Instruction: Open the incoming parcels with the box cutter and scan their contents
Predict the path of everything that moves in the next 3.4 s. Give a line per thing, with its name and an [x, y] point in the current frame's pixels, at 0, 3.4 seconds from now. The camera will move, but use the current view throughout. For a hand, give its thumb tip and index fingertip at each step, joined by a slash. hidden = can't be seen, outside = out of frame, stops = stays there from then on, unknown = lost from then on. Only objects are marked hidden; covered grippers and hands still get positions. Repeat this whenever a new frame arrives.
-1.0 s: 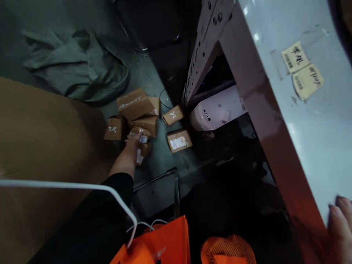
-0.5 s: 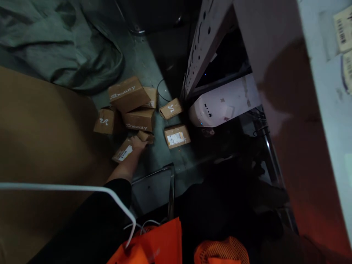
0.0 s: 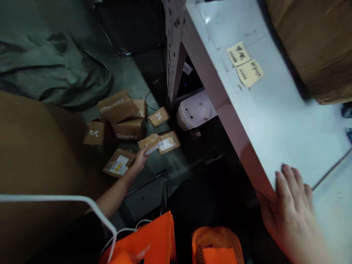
small crumpled cardboard box: [150, 143] [324, 134]

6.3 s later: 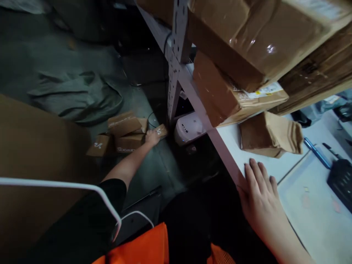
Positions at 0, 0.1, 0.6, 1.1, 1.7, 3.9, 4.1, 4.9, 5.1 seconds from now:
small crumpled cardboard box: [269, 135] [269, 135] [269, 135] [269, 135] [287, 137] hidden hidden [319, 127] [319, 127]
taped Beauty box with white label: hidden [160, 131] [157, 141] [167, 149] [223, 195] hidden hidden [305, 176] [308, 175]
flat Beauty box with yellow-striped label: [124, 123] [124, 123] [124, 123] [124, 123] [124, 123] [121, 123] [120, 121] [196, 188] [175, 187]
right hand: [242, 185]/[248, 164] [242, 185]/[246, 164] [244, 185]/[245, 162] [247, 187]/[248, 165] [286, 150]/[292, 149] unknown

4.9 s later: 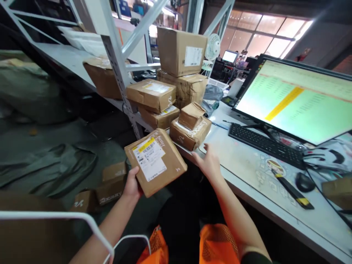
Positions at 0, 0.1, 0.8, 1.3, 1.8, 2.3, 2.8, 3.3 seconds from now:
small crumpled cardboard box: [191, 115] [191, 115] [191, 115] [194, 116] [231, 139] [228, 142] [231, 141] [193, 95]
taped Beauty box with white label: [190, 132] [191, 131] [191, 133] [195, 134] [227, 159] [222, 160] [227, 161] [196, 119]
flat Beauty box with yellow-striped label: [156, 161] [144, 165] [146, 155] [146, 158] [180, 134] [184, 131] [180, 131] [180, 131]
left hand: [140, 167]/[145, 157] [131, 173]/[134, 163] [134, 167]/[137, 159] [135, 168]/[135, 160] [174, 127]/[177, 130] [194, 151]/[194, 138] [216, 158]/[213, 147] [174, 110]/[173, 106]
right hand: [194, 150]/[203, 141] [188, 145]/[203, 130] [196, 146]/[200, 138] [206, 144]/[204, 150] [252, 172]/[245, 168] [238, 178]/[240, 169] [232, 178]/[245, 162] [194, 139]/[210, 121]

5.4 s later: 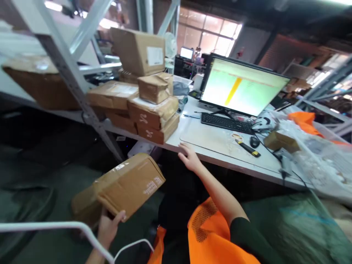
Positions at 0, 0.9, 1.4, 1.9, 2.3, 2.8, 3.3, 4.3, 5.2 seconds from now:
small taped cardboard parcel: [131, 186] [221, 129] [224, 126] [218, 126] [218, 127] [216, 128] [212, 126] [211, 126] [225, 132]
gray barcode scanner: [285, 160] [285, 160] [287, 159] [293, 158] [252, 150] [274, 147] [292, 158] [295, 156] [295, 156]
black and yellow box cutter: [248, 148] [248, 148] [248, 148] [248, 148] [248, 148] [248, 148] [248, 148] [242, 142] [260, 151]
left hand: [125, 208]/[116, 205] [213, 129]/[209, 123] [222, 125]/[216, 120] [220, 130]/[220, 112] [212, 131]/[220, 115] [217, 134]/[220, 119] [213, 128]/[215, 111] [213, 128]/[212, 113] [217, 131]/[215, 118]
right hand: [176, 154]/[176, 147] [226, 164]/[228, 151] [287, 163]/[292, 165] [282, 159]/[284, 162] [246, 156]/[247, 161] [260, 153]/[259, 160] [287, 158]/[289, 161] [240, 138]/[241, 137] [261, 154]/[260, 147]

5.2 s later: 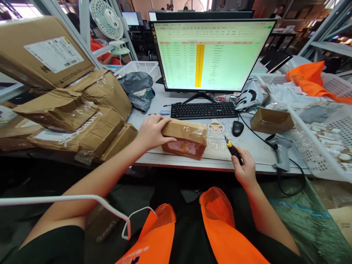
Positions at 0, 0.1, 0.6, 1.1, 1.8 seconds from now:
small taped cardboard parcel: [184, 138] [190, 139] [198, 133] [208, 135] [211, 137]
black and yellow box cutter: [234, 151] [238, 152] [223, 161] [223, 173] [223, 170]
left hand: [175, 138]/[170, 120] [180, 141]/[174, 125] [197, 155]/[183, 133] [210, 160]/[209, 138] [216, 161]/[215, 142]
right hand: [233, 156]/[232, 146] [237, 158]/[237, 147] [230, 167]/[227, 154] [230, 182]/[225, 168] [228, 181]/[226, 168]

